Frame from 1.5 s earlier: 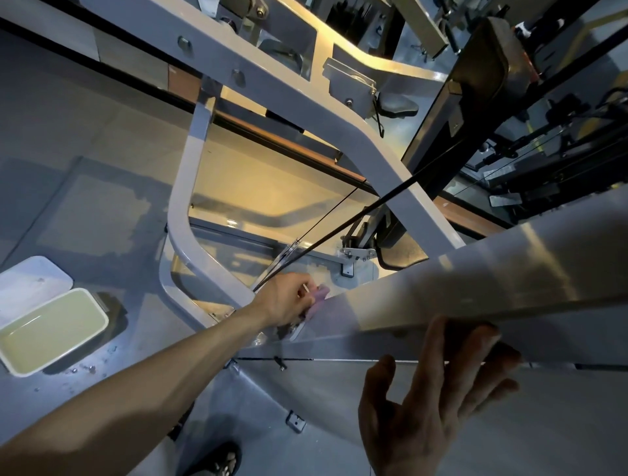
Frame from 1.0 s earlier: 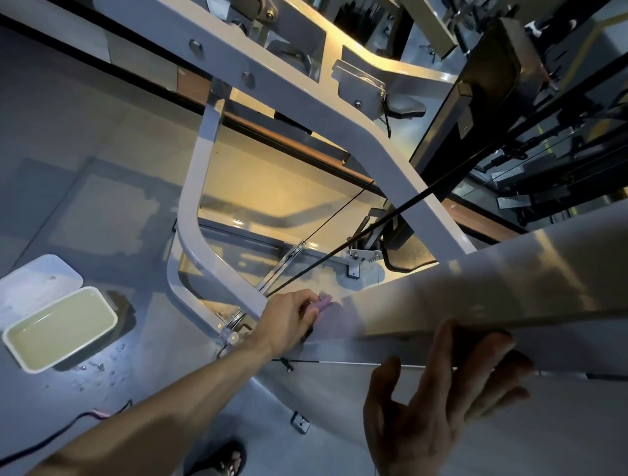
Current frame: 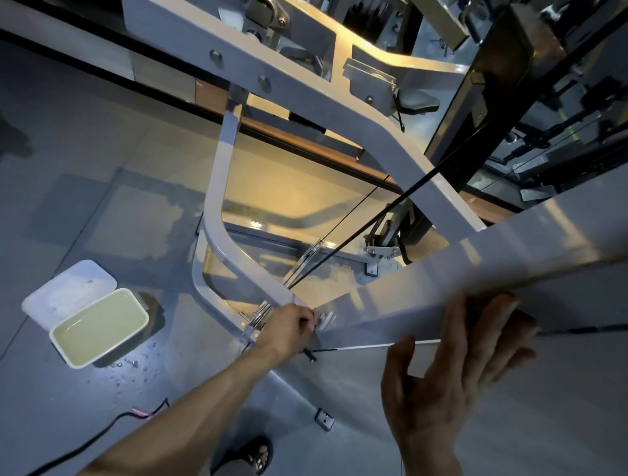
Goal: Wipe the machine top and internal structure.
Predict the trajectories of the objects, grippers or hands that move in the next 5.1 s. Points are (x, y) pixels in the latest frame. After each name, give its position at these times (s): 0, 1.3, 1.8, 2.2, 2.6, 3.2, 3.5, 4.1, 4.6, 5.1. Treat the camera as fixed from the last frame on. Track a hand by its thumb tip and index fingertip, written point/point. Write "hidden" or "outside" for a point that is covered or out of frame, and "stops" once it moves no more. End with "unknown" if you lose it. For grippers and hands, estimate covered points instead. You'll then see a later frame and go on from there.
small purple cloth: (314, 318) (311, 335) (363, 300) (496, 254) outside hidden hidden hidden hidden hidden
left hand: (310, 322)/(314, 330) (313, 322)/(311, 334) (369, 298)/(360, 316) (491, 261)/(506, 252) outside unknown
right hand: (419, 332)/(465, 294) (415, 333)/(455, 290) (413, 342)/(464, 292) (441, 359)/(512, 310) outside unknown

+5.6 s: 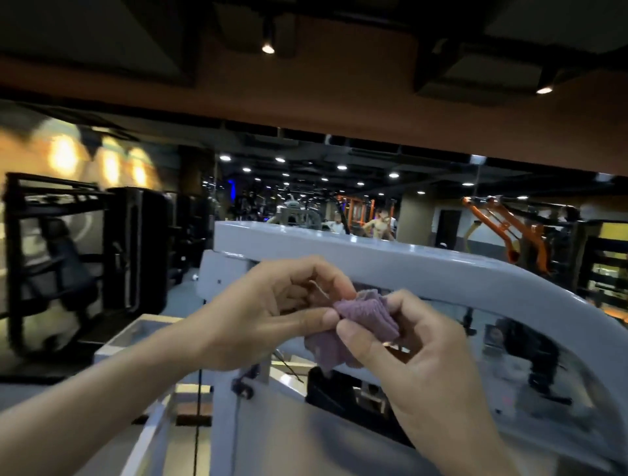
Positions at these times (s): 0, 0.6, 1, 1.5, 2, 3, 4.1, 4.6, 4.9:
small purple cloth: (357, 322) (270, 180) (263, 194) (230, 210) (200, 211) (208, 231) (201, 237) (220, 211) (191, 242)
left hand: (338, 313)/(347, 296) (199, 237)/(198, 213) (212, 242)/(232, 207) (210, 245)/(234, 212) (204, 245)/(226, 206) (212, 248)/(208, 197) (210, 247)/(214, 200) (212, 260)/(211, 202) (220, 262)/(218, 203)
right hand: (332, 329)/(351, 322) (254, 178)/(272, 164) (262, 195)/(262, 195) (236, 213)/(225, 218) (210, 216)/(189, 217) (211, 234)/(204, 244) (201, 233)/(200, 244) (224, 203)/(219, 218) (194, 233)/(188, 247)

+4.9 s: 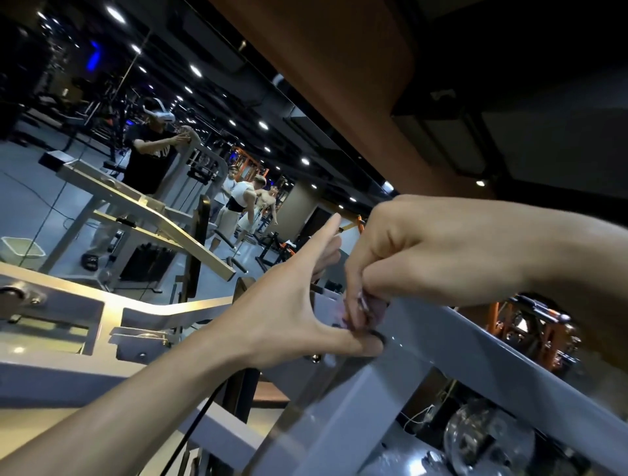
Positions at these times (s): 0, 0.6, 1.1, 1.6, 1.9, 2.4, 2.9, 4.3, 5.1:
small purple cloth: (362, 311) (433, 219) (508, 227) (457, 285) (439, 284) (422, 278) hidden hidden hidden
left hand: (380, 352)/(343, 209) (381, 354)/(348, 213) (380, 337)/(361, 218) (419, 314)/(399, 216) (426, 314)/(402, 219) (425, 311)/(401, 222) unknown
right hand: (362, 288)/(358, 322) (454, 208)/(421, 221) (526, 210)/(490, 213) (462, 300)/(416, 268) (464, 299)/(412, 272) (438, 296)/(399, 274) unknown

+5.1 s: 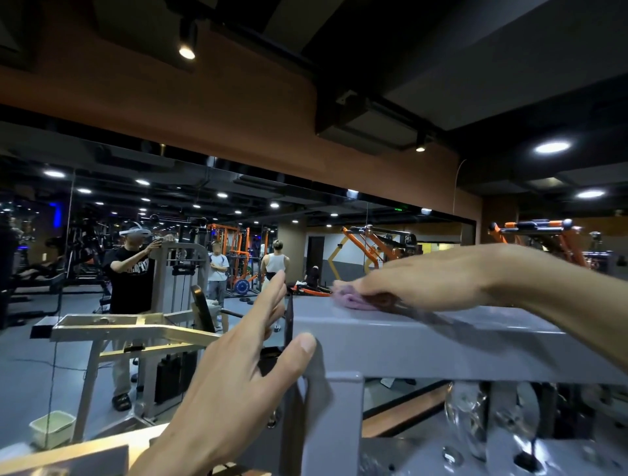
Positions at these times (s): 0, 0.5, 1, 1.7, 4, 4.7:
small purple cloth: hidden hidden hidden (525, 332) hidden outside

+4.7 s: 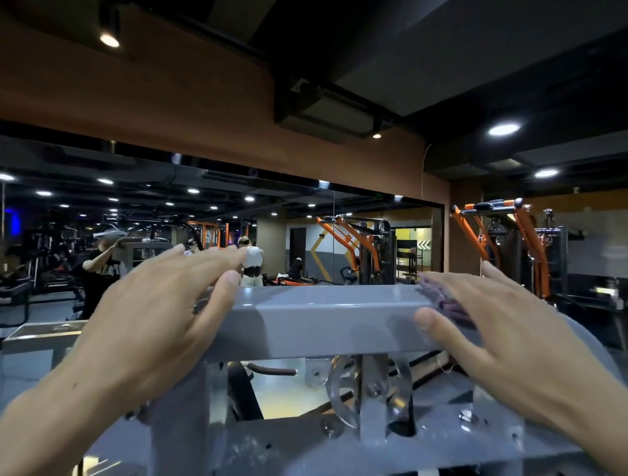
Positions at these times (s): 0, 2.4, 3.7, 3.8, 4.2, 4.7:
small purple cloth: (446, 301) hidden (179, 271) (156, 270) (257, 278) (427, 301)
left hand: (237, 269)/(261, 244) (308, 260)/(322, 216) (56, 216)/(103, 191) (51, 224)/(100, 198) (153, 227)/(191, 205) (380, 253)/(394, 234)
right hand: (427, 314)/(408, 265) (383, 248)/(366, 284) (34, 410)/(119, 274) (5, 410)/(96, 271) (162, 380)/(205, 279) (413, 321)/(414, 292)

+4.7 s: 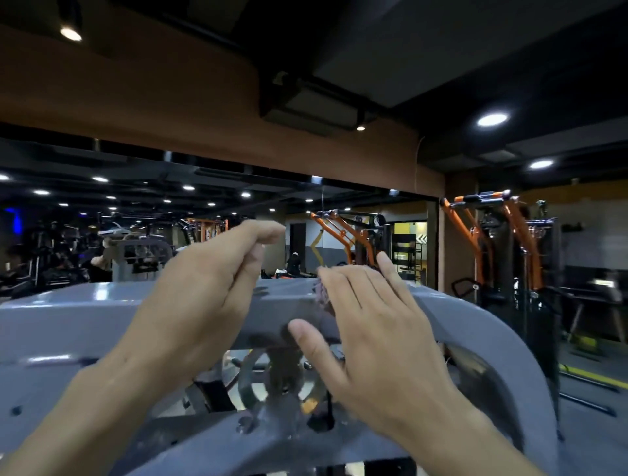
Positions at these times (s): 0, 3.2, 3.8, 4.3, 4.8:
small purple cloth: (324, 293) (428, 281) (438, 284) (451, 296) (448, 298)
left hand: (260, 244)/(286, 225) (344, 269)/(350, 251) (348, 269)/(352, 257) (427, 259)/(428, 242) (434, 266)/(422, 248)
right hand: (297, 314)/(321, 284) (412, 246)/(379, 257) (432, 258)/(407, 277) (451, 287)/(427, 276) (453, 294)/(428, 287)

